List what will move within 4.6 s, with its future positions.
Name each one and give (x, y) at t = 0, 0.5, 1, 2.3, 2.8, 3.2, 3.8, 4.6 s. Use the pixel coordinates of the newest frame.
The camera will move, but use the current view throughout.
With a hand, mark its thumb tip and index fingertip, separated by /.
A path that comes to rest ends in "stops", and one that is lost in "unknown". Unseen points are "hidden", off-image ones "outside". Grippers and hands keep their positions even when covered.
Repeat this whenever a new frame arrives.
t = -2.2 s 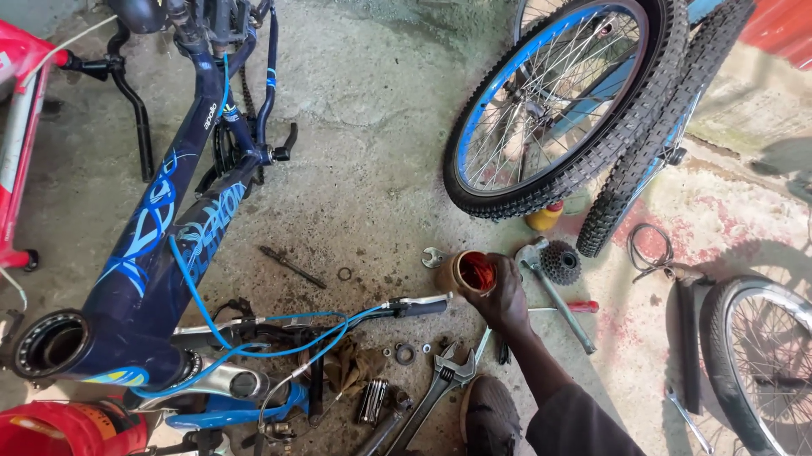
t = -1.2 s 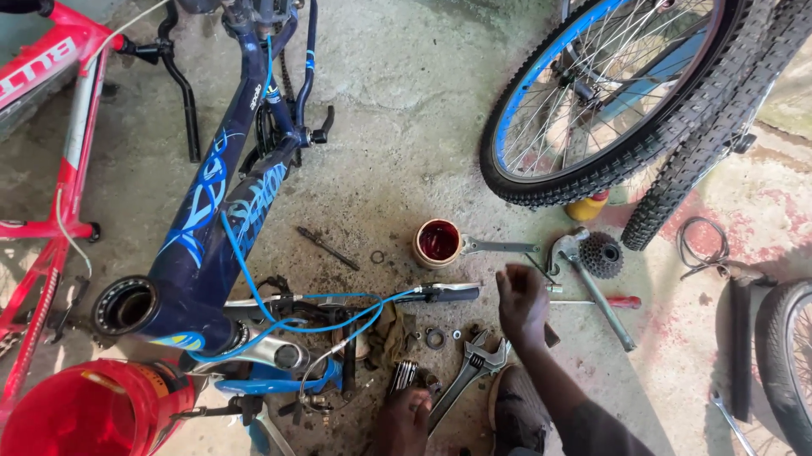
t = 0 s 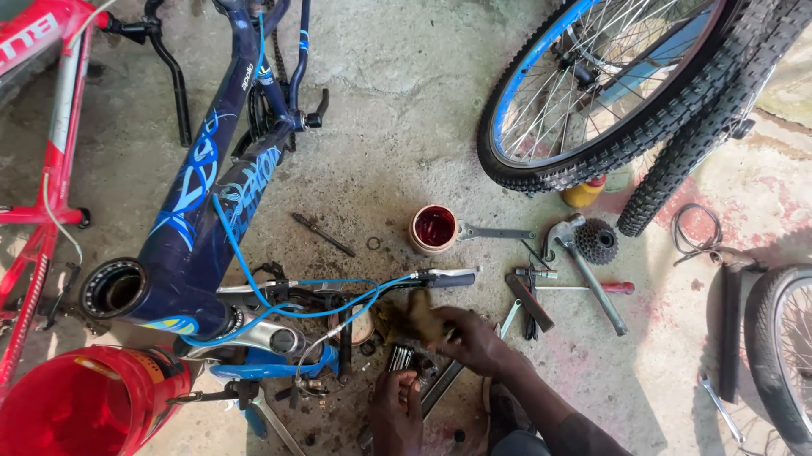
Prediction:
blue and silver suspension fork: (269, 352) (269, 352) (269, 352) (269, 352) (269, 352) (269, 352) (269, 352) (284, 360)
left hand: (415, 389)/(415, 379) (417, 366)/(392, 326) (391, 411)/(380, 392) (452, 381)/(454, 376) outside (130, 432)/(128, 421) (45, 361)/(39, 359) (222, 336)/(241, 373)
right hand: (428, 349)/(427, 321) (494, 306)/(492, 308) (454, 357)/(449, 340) (440, 248)/(445, 226) (446, 249)/(442, 213) (464, 262)/(444, 225) (454, 253)/(447, 228) (240, 327)/(257, 289)

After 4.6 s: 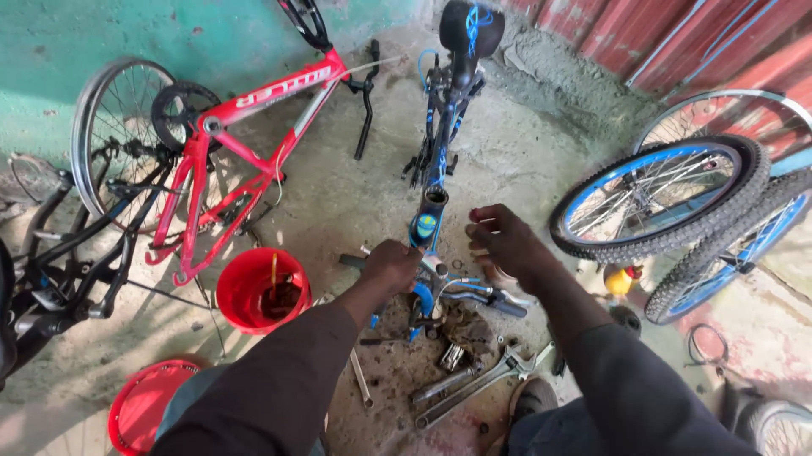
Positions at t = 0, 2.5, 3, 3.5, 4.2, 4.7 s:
blue and silver suspension fork: (422, 286) (419, 271) (417, 263) (419, 268) (418, 262) (425, 266)
handlebar with brake levers and blue cables: (459, 290) (459, 290) (459, 290) (459, 290) (458, 274) (481, 285)
left hand: (414, 249)/(416, 275) (410, 253)/(392, 255) (400, 266)/(386, 263) (410, 236)/(391, 221) (412, 235)/(403, 228) (413, 240)/(402, 237)
right hand: (472, 229)/(473, 218) (444, 240)/(449, 244) (458, 257)/(457, 251) (443, 239)/(446, 227) (457, 246)/(465, 217) (471, 240)/(489, 214)

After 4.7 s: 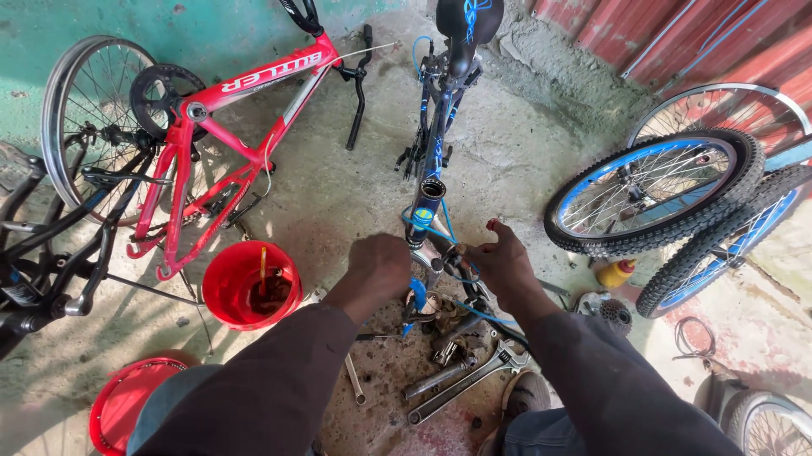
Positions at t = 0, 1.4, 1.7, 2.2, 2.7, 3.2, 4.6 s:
blue and silver suspension fork: (417, 279) (388, 266) (423, 289) stops
handlebar with brake levers and blue cables: (476, 298) (436, 330) (409, 342) stops
left hand: (405, 252)/(394, 249) (437, 283)/(436, 290) (410, 252)/(408, 248) (407, 230)/(403, 217) (408, 234)/(405, 218) stops
right hand: (465, 253)/(483, 226) (478, 223)/(492, 205) (455, 245)/(450, 234) (430, 258)/(426, 249) (434, 253)/(430, 247) (449, 241)/(451, 232) (455, 235)/(451, 232)

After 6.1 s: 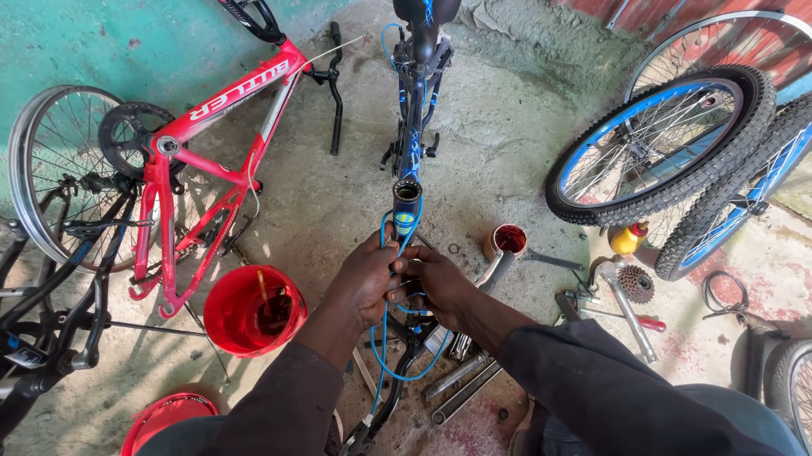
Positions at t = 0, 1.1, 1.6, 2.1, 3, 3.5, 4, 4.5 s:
dark blue bicycle frame: (412, 132) (426, 136) (434, 150) stops
left hand: (392, 240)/(388, 223) (397, 249)/(394, 226) (407, 259)/(408, 231) stops
right hand: (402, 265)/(394, 258) (452, 246)/(452, 238) (450, 248)/(449, 230) (448, 242)/(438, 221) (440, 243)/(421, 234) (441, 233)/(426, 227) (445, 228)/(433, 226) (460, 234)/(446, 232)

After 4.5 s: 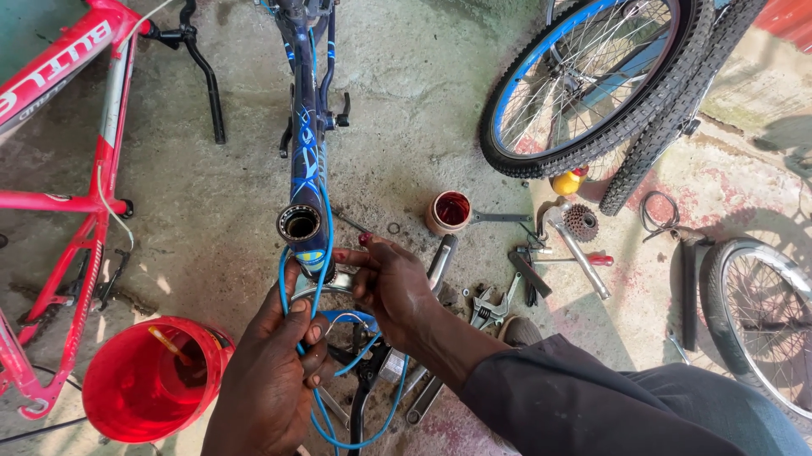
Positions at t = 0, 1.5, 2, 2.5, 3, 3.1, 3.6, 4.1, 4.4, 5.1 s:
dark blue bicycle frame: (306, 137) (291, 140) (283, 143) (279, 153) (280, 144) (276, 150) (279, 156) (263, 169) (254, 170) (223, 142)
left hand: (302, 303)/(304, 262) (329, 307)/(333, 284) (342, 316)/(319, 263) (333, 296)/(284, 272) (342, 295)/(302, 270) (340, 300)/(304, 270) (343, 302)/(311, 274) (331, 305)/(306, 265) (337, 306)/(308, 267) (353, 307)/(316, 273)
right hand: (375, 242)/(359, 240) (389, 220)/(378, 209) (365, 235)/(358, 221) (347, 233)/(349, 238) (354, 228)/(351, 229) (361, 232)/(348, 228) (374, 209)/(371, 214) (320, 230)/(301, 233) (285, 268)/(274, 272) (254, 246)/(263, 256)

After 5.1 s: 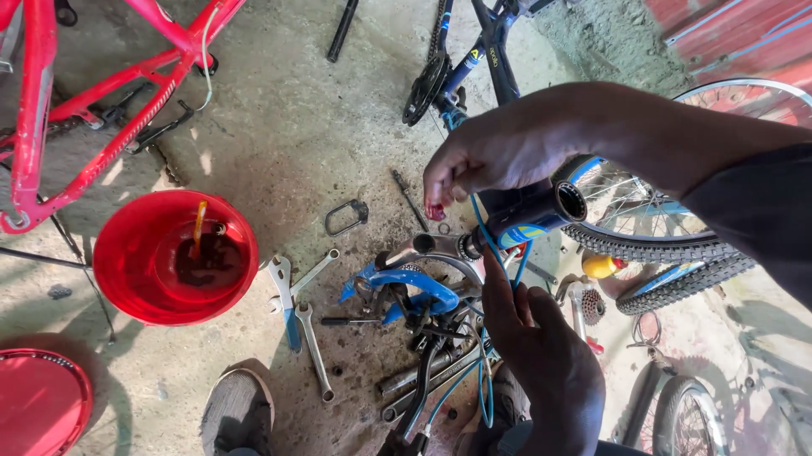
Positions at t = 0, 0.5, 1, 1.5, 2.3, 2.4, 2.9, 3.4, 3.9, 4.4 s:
dark blue bicycle frame: (501, 89) (506, 107) (501, 105) (501, 101) (499, 106) (498, 106) (503, 108) stops
right hand: (456, 195)/(439, 208) (473, 198)/(461, 229) (448, 207)/(462, 230) (455, 213)/(445, 231) (456, 198)/(450, 218) (447, 198)/(451, 221) (459, 206)/(470, 218) (451, 207)/(452, 219) (451, 210)/(457, 223) (449, 226)/(438, 234)

